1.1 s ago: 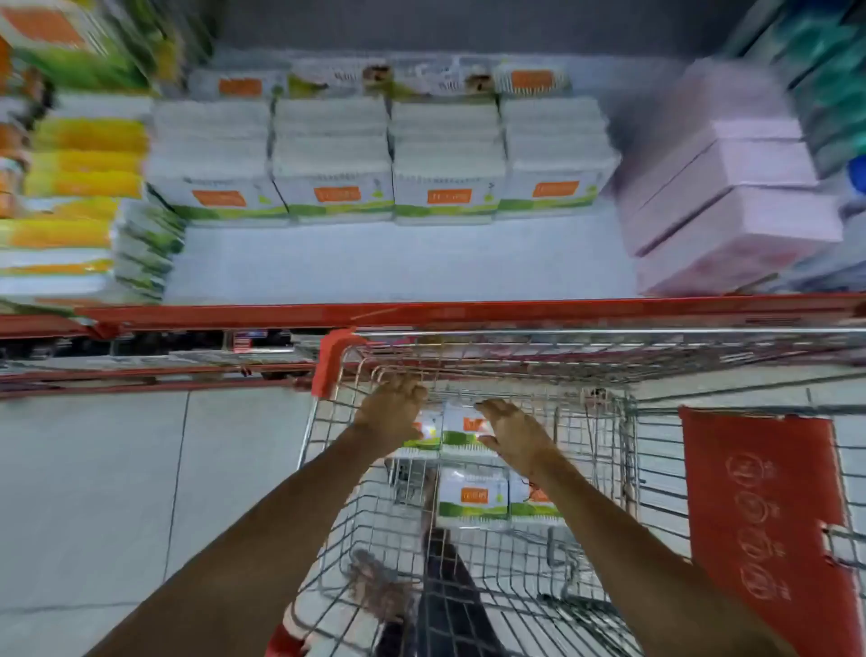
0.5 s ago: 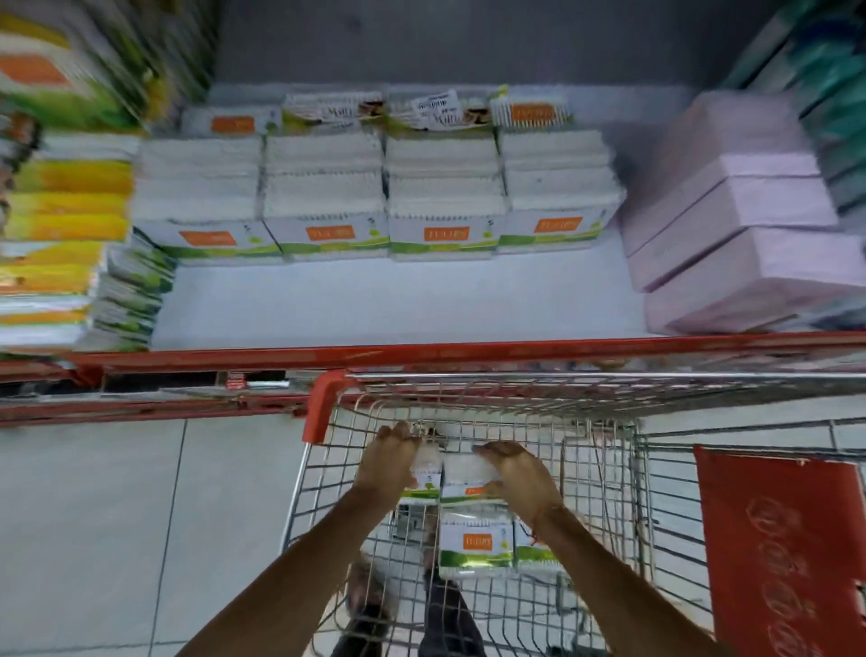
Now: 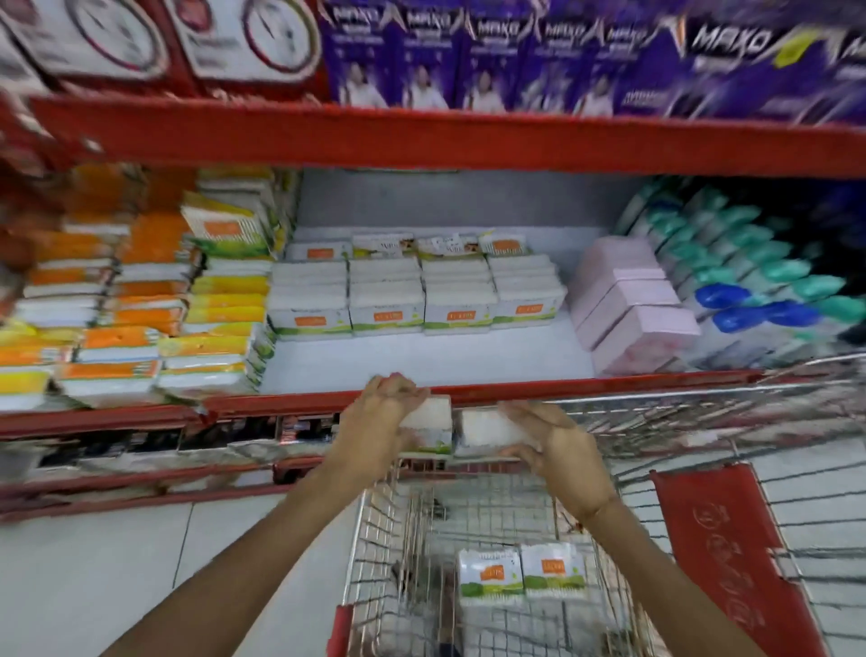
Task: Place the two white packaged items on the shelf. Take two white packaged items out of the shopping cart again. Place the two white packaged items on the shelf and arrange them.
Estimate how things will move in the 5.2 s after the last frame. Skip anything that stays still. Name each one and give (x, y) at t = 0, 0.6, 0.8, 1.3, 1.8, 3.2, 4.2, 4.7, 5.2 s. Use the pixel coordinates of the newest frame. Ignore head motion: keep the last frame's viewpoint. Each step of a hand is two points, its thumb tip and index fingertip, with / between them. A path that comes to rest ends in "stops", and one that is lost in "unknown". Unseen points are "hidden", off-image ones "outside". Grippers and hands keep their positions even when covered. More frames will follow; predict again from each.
white pack with orange and green label: (422, 425) (323, 331) (316, 345) (321, 364) (303, 366) (303, 366) (303, 366) (303, 366) (304, 349)
white pack with orange and green label: (489, 429) (385, 330) (382, 341) (382, 360) (391, 362) (391, 362) (391, 362) (391, 362) (387, 346)
white pack with orange and green label: (490, 574) (490, 574) (490, 574) (490, 574) (490, 574) (491, 541) (486, 357) stops
white pack with orange and green label: (552, 569) (552, 569) (552, 569) (552, 569) (552, 569) (552, 537) (553, 355) stops
left hand: (421, 431)/(431, 379) (313, 362)/(316, 318) (305, 384)/(310, 339) (313, 411)/(316, 361) (389, 405)/(382, 365) (489, 558)/(489, 518) (461, 370)/(492, 320) (328, 359)/(337, 386) (291, 343)/(299, 355)
right hand: (511, 454)/(501, 406) (406, 348)/(398, 304) (400, 353)/(391, 311) (397, 369)/(388, 325) (438, 382)/(437, 368) (568, 548)/(552, 501) (568, 372)/(556, 328) (472, 367)/(476, 370) (382, 345)/(388, 353)

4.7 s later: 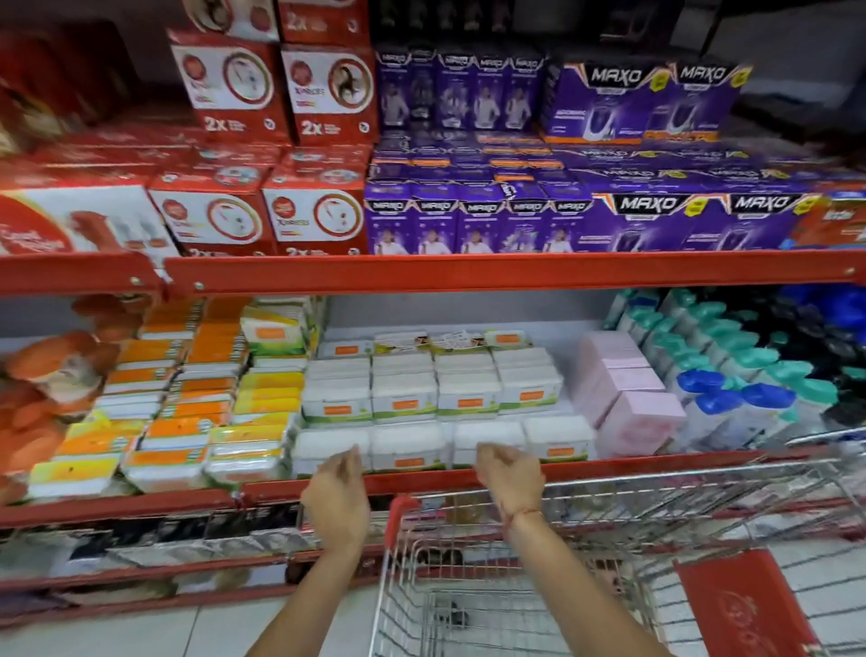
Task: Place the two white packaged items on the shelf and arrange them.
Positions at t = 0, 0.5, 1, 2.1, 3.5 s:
white pack with orange and green label: (330, 450) (330, 435) (332, 418) stops
white pack with orange and green label: (409, 447) (404, 431) (402, 415) stops
white pack with orange and green label: (487, 442) (487, 442) (487, 442) (475, 414) (465, 401)
white pack with orange and green label: (559, 438) (559, 438) (559, 438) (541, 407) (522, 391)
left hand: (354, 443)/(360, 468) (319, 430)/(325, 440) (329, 416)/(337, 429) (462, 407)/(456, 422) (369, 426)/(344, 357)
right hand: (479, 449)/(484, 452) (399, 430)/(404, 438) (402, 417)/(397, 425) (536, 407)/(537, 418) (378, 407)/(404, 347)

